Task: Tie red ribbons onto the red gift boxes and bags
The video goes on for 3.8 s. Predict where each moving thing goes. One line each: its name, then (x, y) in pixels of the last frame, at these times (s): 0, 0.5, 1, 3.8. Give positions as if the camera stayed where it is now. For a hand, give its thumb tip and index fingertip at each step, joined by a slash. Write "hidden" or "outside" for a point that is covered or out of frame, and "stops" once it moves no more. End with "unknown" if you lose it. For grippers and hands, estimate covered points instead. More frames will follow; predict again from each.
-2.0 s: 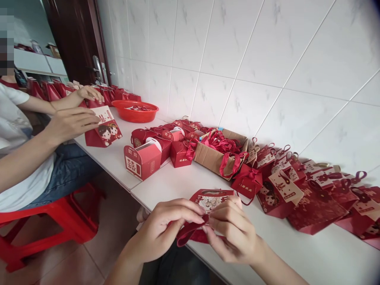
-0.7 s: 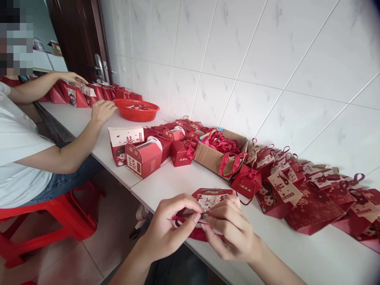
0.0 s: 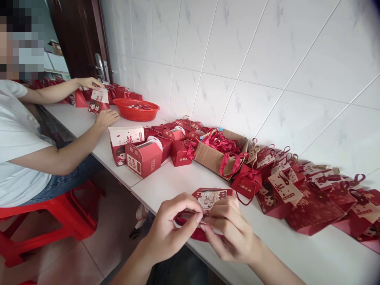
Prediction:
left hand: (198, 215)/(202, 219) (199, 229)/(204, 225) (198, 221)/(199, 202) (187, 184)/(178, 175)

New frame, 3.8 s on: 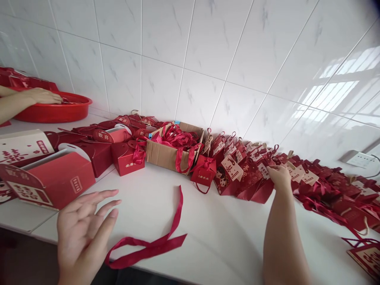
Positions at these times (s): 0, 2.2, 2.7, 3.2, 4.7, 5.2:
red satin ribbon: (148, 247) (148, 247) (148, 247) (148, 247) (109, 220) (118, 228)
red gift bag with cartoon couple: (229, 175) (266, 180) (257, 186) stops

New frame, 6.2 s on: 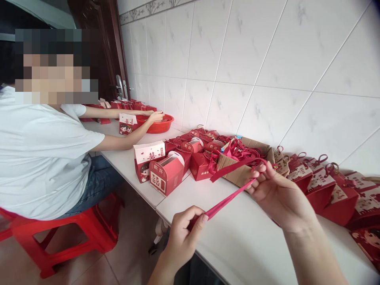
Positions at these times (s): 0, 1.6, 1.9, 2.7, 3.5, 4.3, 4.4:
red satin ribbon: (229, 199) hidden (280, 255) (276, 236) (279, 236) (270, 230) (271, 231)
small red gift box: (167, 173) (168, 177) (197, 207) (214, 222) (221, 222) stops
left hand: (205, 215)/(202, 228) (172, 184)/(151, 161) (193, 217)/(179, 182) (207, 237)/(194, 193) (235, 206)/(237, 211) (240, 200)/(243, 206) (242, 194)/(244, 201)

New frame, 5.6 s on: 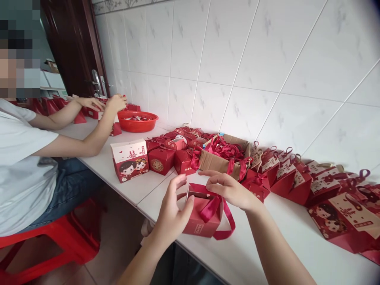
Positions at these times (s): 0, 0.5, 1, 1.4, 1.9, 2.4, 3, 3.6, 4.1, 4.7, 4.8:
red satin ribbon: (213, 207) (212, 209) (211, 211) (210, 211) (211, 212) (209, 211) (209, 212) (178, 192) (222, 206) (226, 205) (228, 205)
left hand: (193, 194)/(187, 176) (191, 195)/(184, 180) (190, 196)/(185, 182) (190, 196)/(186, 182) (190, 195)/(186, 183) (188, 185)/(187, 194) (190, 185)/(187, 192) (160, 194)/(157, 197) (191, 186)/(190, 191) (195, 199)/(198, 201) (197, 201)/(198, 204)
right hand: (206, 186)/(211, 197) (206, 192)/(212, 203) (204, 192)/(208, 201) (204, 193)/(205, 201) (204, 193)/(206, 201) (200, 190)/(199, 198) (199, 190)/(199, 196) (225, 180)/(224, 185) (222, 207)/(222, 201) (224, 202)/(228, 203) (224, 204)/(227, 201)

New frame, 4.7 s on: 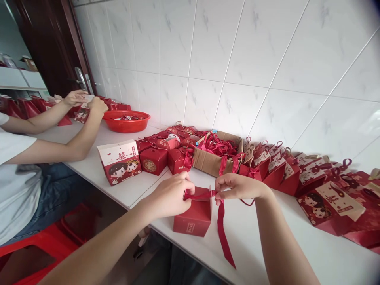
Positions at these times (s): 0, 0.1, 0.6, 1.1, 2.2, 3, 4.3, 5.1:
red satin ribbon: (218, 202) (220, 202) (209, 192) (208, 191) (211, 184) (215, 162) (235, 131) (235, 143)
small red gift box: (193, 212) (193, 212) (215, 188) stops
left hand: (188, 199)/(190, 200) (190, 200)/(191, 203) (185, 174)/(186, 183) (185, 188)/(172, 199) unknown
right hand: (216, 200)/(220, 200) (216, 201)/(219, 199) (213, 195)/(224, 198) (219, 197)/(231, 202) (287, 140)/(247, 150) (241, 143)/(239, 135) (242, 137)/(240, 137) (240, 140)/(235, 142)

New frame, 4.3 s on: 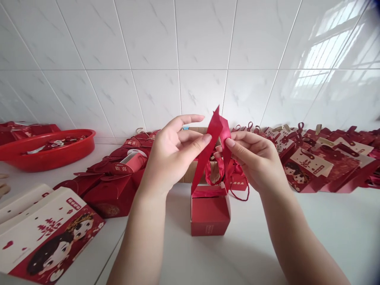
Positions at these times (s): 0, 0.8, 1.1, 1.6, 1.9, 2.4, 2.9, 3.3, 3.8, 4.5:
red satin ribbon: (215, 135) (220, 152) (217, 158) (213, 155) (213, 170) (211, 188) (207, 191) (210, 196) (213, 201) (215, 215)
small red gift box: (210, 211) (210, 211) (210, 211) (210, 211) (210, 211) (210, 213) (207, 210) (209, 214) (212, 218) (215, 233)
left hand: (215, 135)/(206, 120) (224, 154)/(220, 147) (211, 151)/(212, 142) (209, 141)/(212, 139) (179, 161)/(179, 154) (153, 204)/(164, 203) (139, 213)/(150, 211) (159, 208)/(162, 200) (205, 206)/(194, 195) (210, 217)/(197, 210)
right hand: (228, 141)/(223, 140) (225, 145)/(219, 149) (229, 160)/(226, 165) (225, 159)/(218, 159) (247, 165)/(247, 173) (249, 196)/(251, 203) (257, 194)/(256, 193) (262, 192)/(261, 189) (220, 205)/(227, 211) (225, 220)/(238, 226)

